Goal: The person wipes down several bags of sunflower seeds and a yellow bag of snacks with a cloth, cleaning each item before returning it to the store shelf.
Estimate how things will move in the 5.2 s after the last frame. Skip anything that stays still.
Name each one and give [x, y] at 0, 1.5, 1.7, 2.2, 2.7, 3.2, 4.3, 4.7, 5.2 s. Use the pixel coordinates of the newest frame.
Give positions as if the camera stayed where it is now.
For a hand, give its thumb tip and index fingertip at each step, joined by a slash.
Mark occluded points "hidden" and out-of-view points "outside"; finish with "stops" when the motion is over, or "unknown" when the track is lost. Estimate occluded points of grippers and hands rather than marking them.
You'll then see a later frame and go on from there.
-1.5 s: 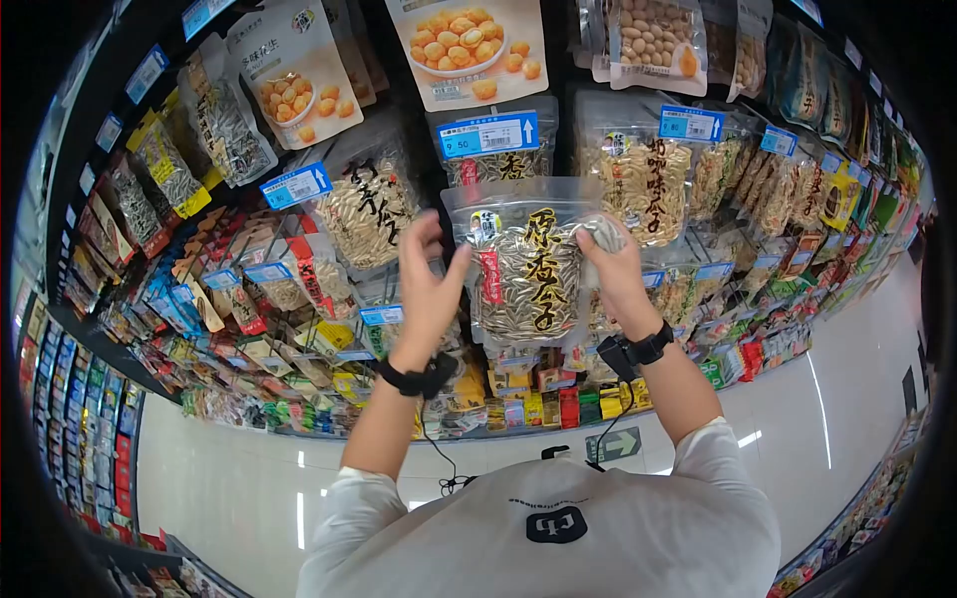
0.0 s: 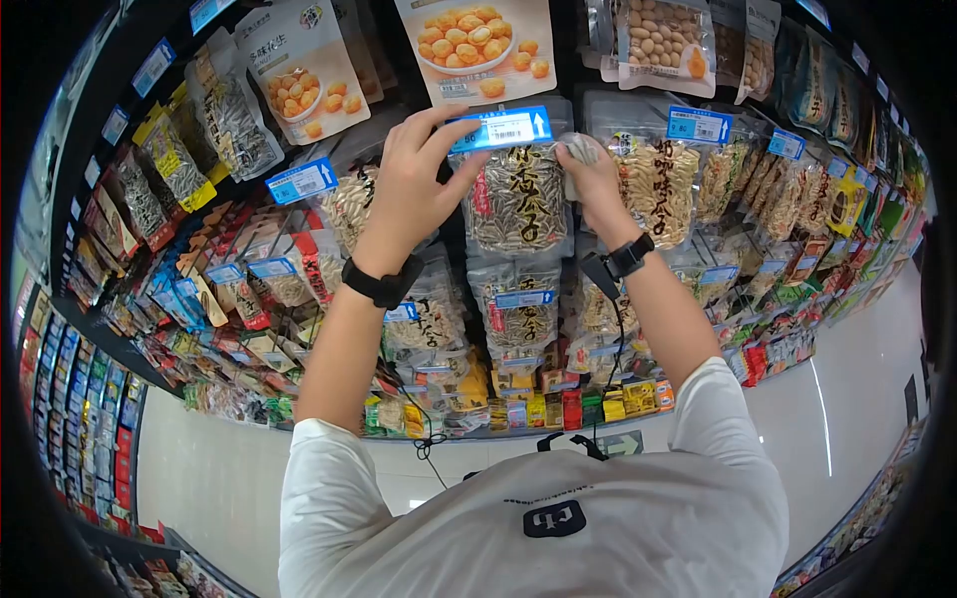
grey-white cleaning cloth: [580, 152] [649, 469] [644, 468] [667, 536] [681, 526] [711, 515] [645, 389] [650, 384] [660, 340]
left hand: [475, 154]/[473, 126] [442, 482]/[440, 479] [442, 506]/[443, 508] [472, 574]/[472, 577] [475, 553]/[475, 554] [522, 537]/[519, 538] [657, 406]/[642, 373] [635, 377]/[640, 367] [663, 355]/[659, 347]
right hand: [557, 147]/[562, 139] [650, 482]/[644, 478] [633, 476]/[640, 466] [660, 537]/[666, 529] [674, 525]/[684, 521] [709, 516]/[708, 514] [655, 397]/[658, 367] [666, 369]/[663, 363] [666, 355]/[671, 331]

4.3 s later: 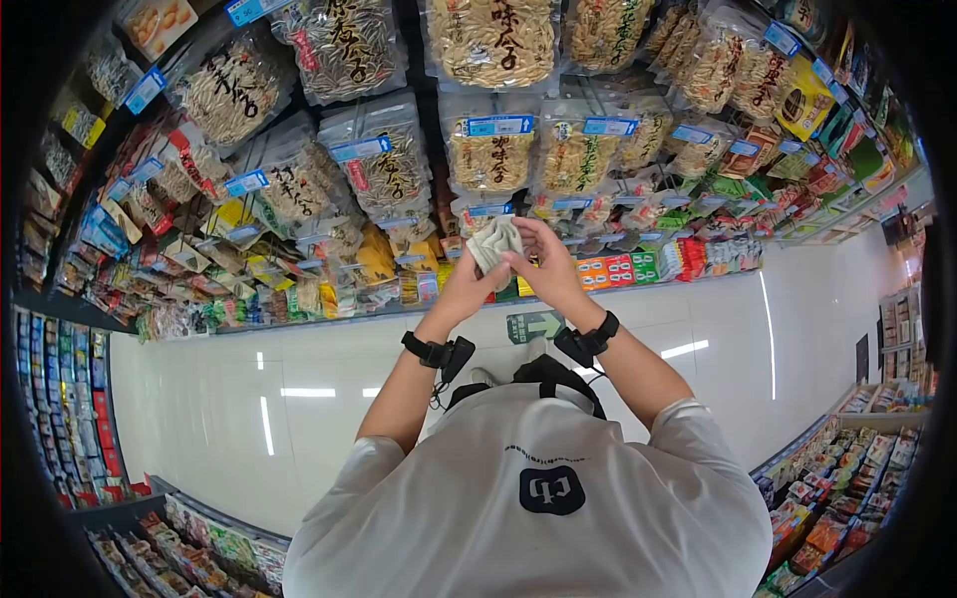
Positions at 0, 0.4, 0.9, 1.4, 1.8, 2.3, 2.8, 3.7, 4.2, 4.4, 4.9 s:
grey-white cleaning cloth: [495, 244] [504, 240] [511, 187] [521, 178] [513, 180] [512, 182] [497, 181] [578, 74] [569, 41] [581, 45] [595, 45]
left hand: [509, 266]/[495, 227] [480, 229]/[496, 220] [518, 206]/[516, 197] [532, 211]/[533, 191] [520, 198]/[525, 190] [512, 194]/[519, 183] [510, 187]/[518, 180] [441, 84]/[434, 71] [470, 48]/[445, 38] [471, 37]/[451, 32] [462, 45]/[465, 39]
right hand: [506, 254]/[513, 220] [523, 222]/[525, 218] [513, 202]/[523, 176] [526, 196]/[530, 169] [530, 187]/[531, 180] [509, 196]/[526, 153] [509, 216]/[513, 152] [559, 74]/[581, 41] [543, 39]/[555, 33] [553, 39]/[563, 33] [568, 42]/[573, 34]

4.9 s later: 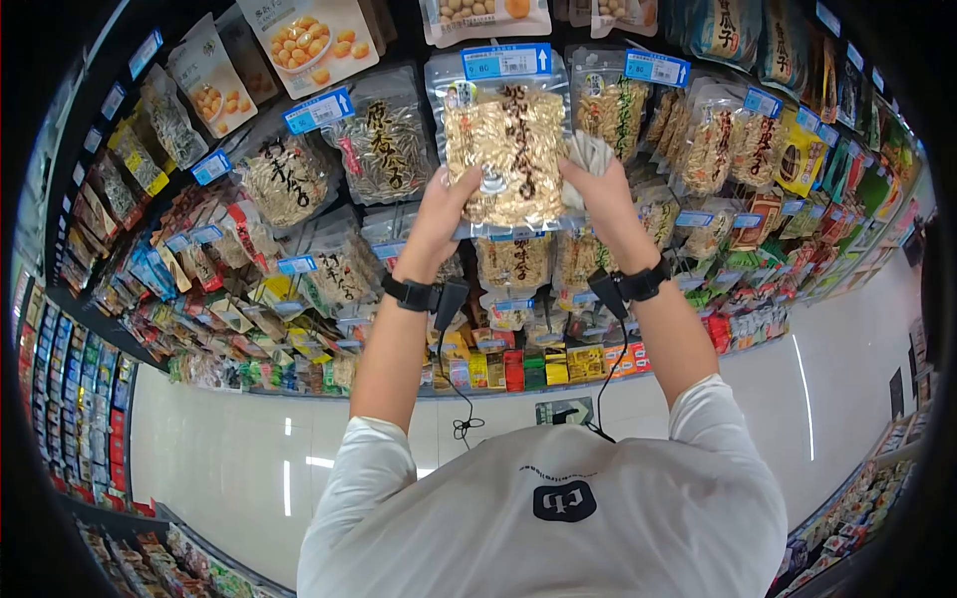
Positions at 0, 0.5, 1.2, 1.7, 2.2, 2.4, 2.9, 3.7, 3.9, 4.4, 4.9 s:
clear bag of pale golden sunflower seeds: [504, 145] [502, 198] [576, 343] [615, 349] [584, 375] [569, 387] [564, 364] [586, 316] [582, 307] [552, 278] [533, 272]
grey-white cleaning cloth: [586, 157] [594, 225] [572, 280] [636, 279] [625, 304] [638, 298] [617, 317] [583, 292] [612, 271] [578, 335] [590, 330]
left hand: [475, 169]/[479, 160] [490, 244]/[479, 221] [556, 377]/[547, 333] [591, 391]/[579, 349] [562, 415]/[548, 376] [548, 425]/[532, 385] [549, 401]/[532, 362] [576, 354]/[556, 322] [575, 344]/[555, 312] [546, 319]/[528, 296] [526, 305]/[510, 285]
right hand: [562, 159]/[568, 148] [568, 226]/[587, 210] [582, 284]/[578, 257] [646, 296]/[644, 273] [627, 313]/[635, 291] [629, 304]/[643, 288] [622, 334]/[625, 305] [598, 308]/[583, 281] [619, 290]/[616, 258] [599, 336]/[578, 310] [609, 335]/[587, 308]

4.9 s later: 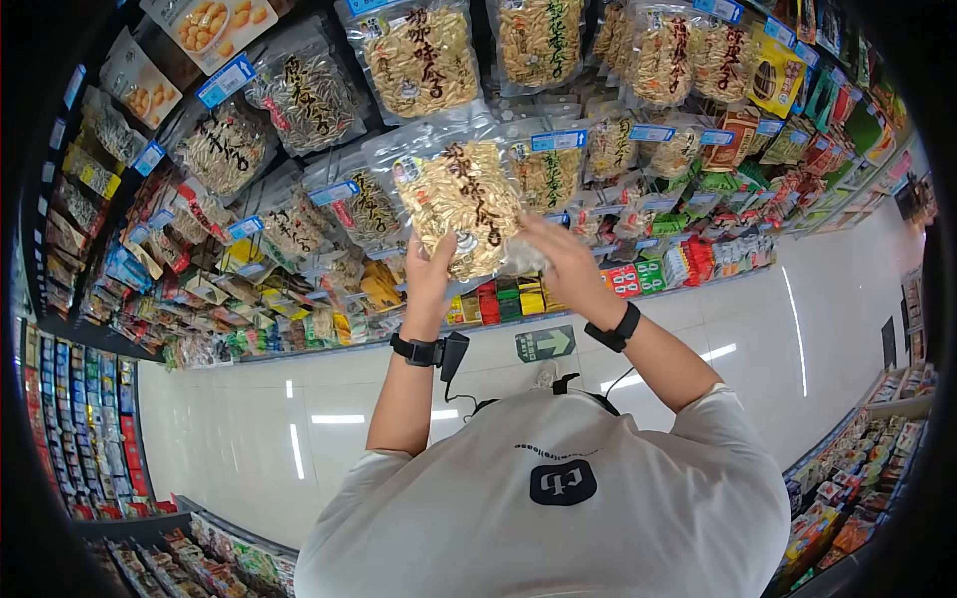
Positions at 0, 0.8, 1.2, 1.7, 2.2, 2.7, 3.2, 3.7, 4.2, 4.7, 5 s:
clear bag of pale golden sunflower seeds: [456, 197] [477, 185] [469, 189] [487, 195] [501, 181] [474, 185] [511, 208] [519, 225] [520, 234] [529, 244] [530, 244]
grey-white cleaning cloth: [526, 254] [480, 276] [484, 256] [489, 263] [578, 216] [575, 232] [546, 191] [572, 154] [546, 182] [529, 173] [526, 172]
left hand: [451, 232]/[438, 214] [445, 227]/[460, 216] [443, 233]/[476, 217] [421, 245]/[465, 212] [482, 237]/[435, 188] [461, 236]/[453, 218] [501, 262]/[486, 237] [500, 282]/[487, 256] [500, 284]/[490, 262] [508, 292]/[496, 268] [515, 292]/[500, 265]
right hand: [550, 259]/[520, 230] [496, 278]/[472, 251] [501, 267]/[472, 235] [497, 280]/[477, 250] [543, 229]/[557, 190] [553, 230]/[548, 225] [561, 205]/[546, 171] [573, 157]/[588, 130] [550, 190]/[547, 161] [543, 170]/[550, 140] [538, 177]/[549, 139]

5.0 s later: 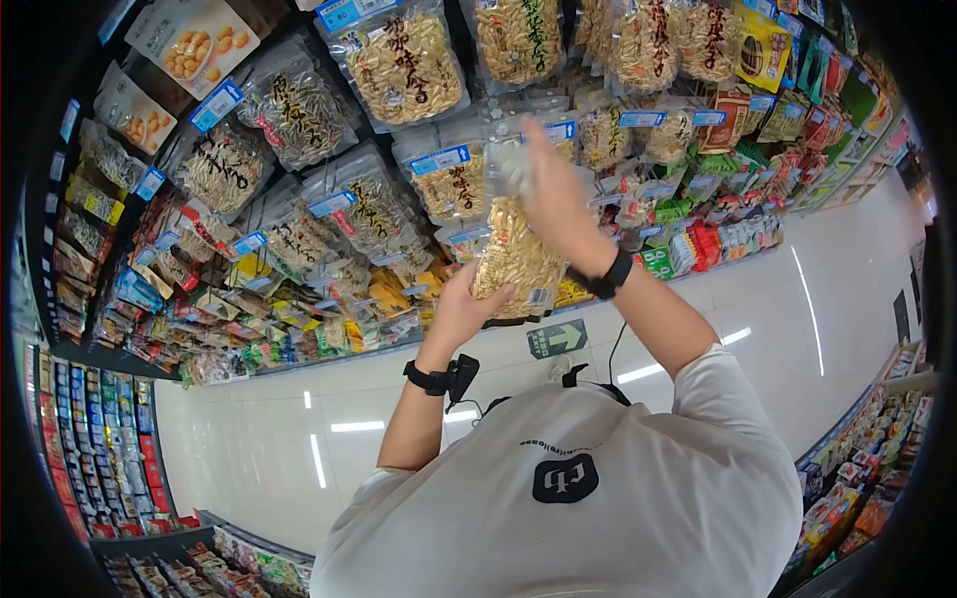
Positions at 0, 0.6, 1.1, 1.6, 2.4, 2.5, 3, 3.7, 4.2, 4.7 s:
clear bag of pale golden sunflower seeds: [523, 239] [522, 219] [513, 205] [504, 192] [484, 190] [489, 194] [455, 183] [434, 192] [440, 203] [412, 206]
grey-white cleaning cloth: [511, 167] [538, 170] [560, 158] [533, 154] [527, 148] [539, 145] [513, 187] [519, 207] [477, 283] [508, 235]
left hand: [512, 287]/[496, 262] [514, 274]/[500, 251] [505, 259]/[490, 233] [501, 246]/[489, 224] [483, 248]/[470, 225] [485, 251]/[471, 228] [468, 235]/[452, 213] [457, 234]/[443, 209] [424, 228]/[477, 221] [398, 235]/[435, 200]
right hand: [524, 172]/[531, 133] [547, 195]/[531, 169] [564, 170]/[561, 141] [535, 167]/[536, 135] [535, 160]/[529, 122] [541, 164]/[538, 126] [524, 194]/[510, 162] [539, 218]/[529, 189] [490, 279]/[458, 266] [522, 242]/[497, 214]

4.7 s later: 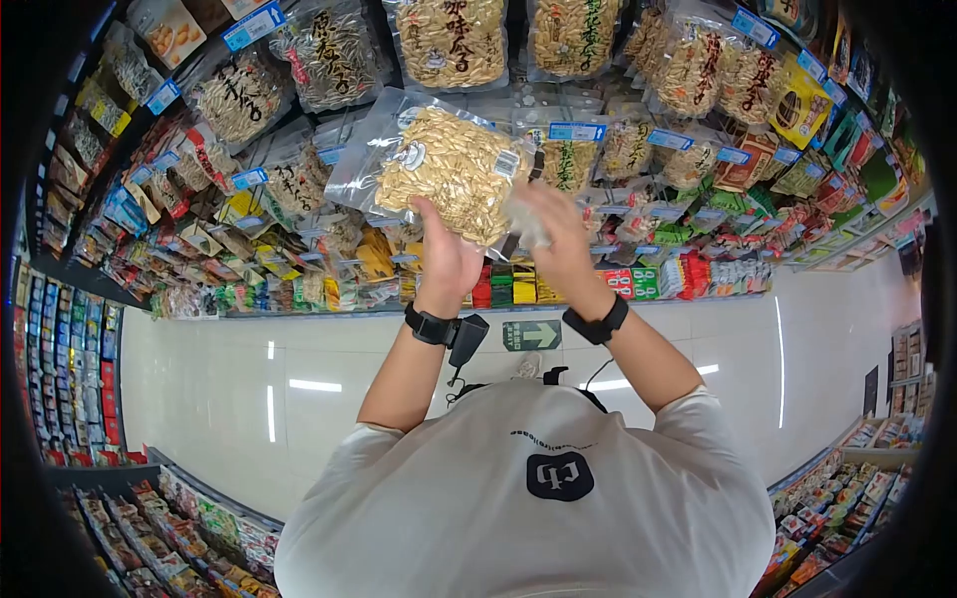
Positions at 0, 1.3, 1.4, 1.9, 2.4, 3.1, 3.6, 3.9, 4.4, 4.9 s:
clear bag of pale golden sunflower seeds: [434, 170] [389, 207] [373, 190] [495, 114] [477, 78] [456, 47] [456, 46] [455, 41] [453, 30] [453, 30]
grey-white cleaning cloth: [525, 220] [552, 225] [526, 230] [552, 146] [545, 67] [525, 32] [524, 28] [522, 26] [536, 35] [596, 317]
left hand: [414, 196]/[457, 170] [421, 254]/[422, 225] [426, 245]/[419, 218] [494, 213]/[440, 134] outside outside outside outside [397, 67]/[407, 54] [423, 399]/[425, 401]
right hand: [537, 230]/[519, 197] [540, 223]/[559, 201] [516, 230]/[539, 196] [510, 140]/[529, 110] [515, 62]/[525, 44] [494, 24]/[494, 10] [495, 20]/[494, 9] [494, 19]/[498, 10] [514, 33]/[526, 24] [588, 328]/[604, 298]

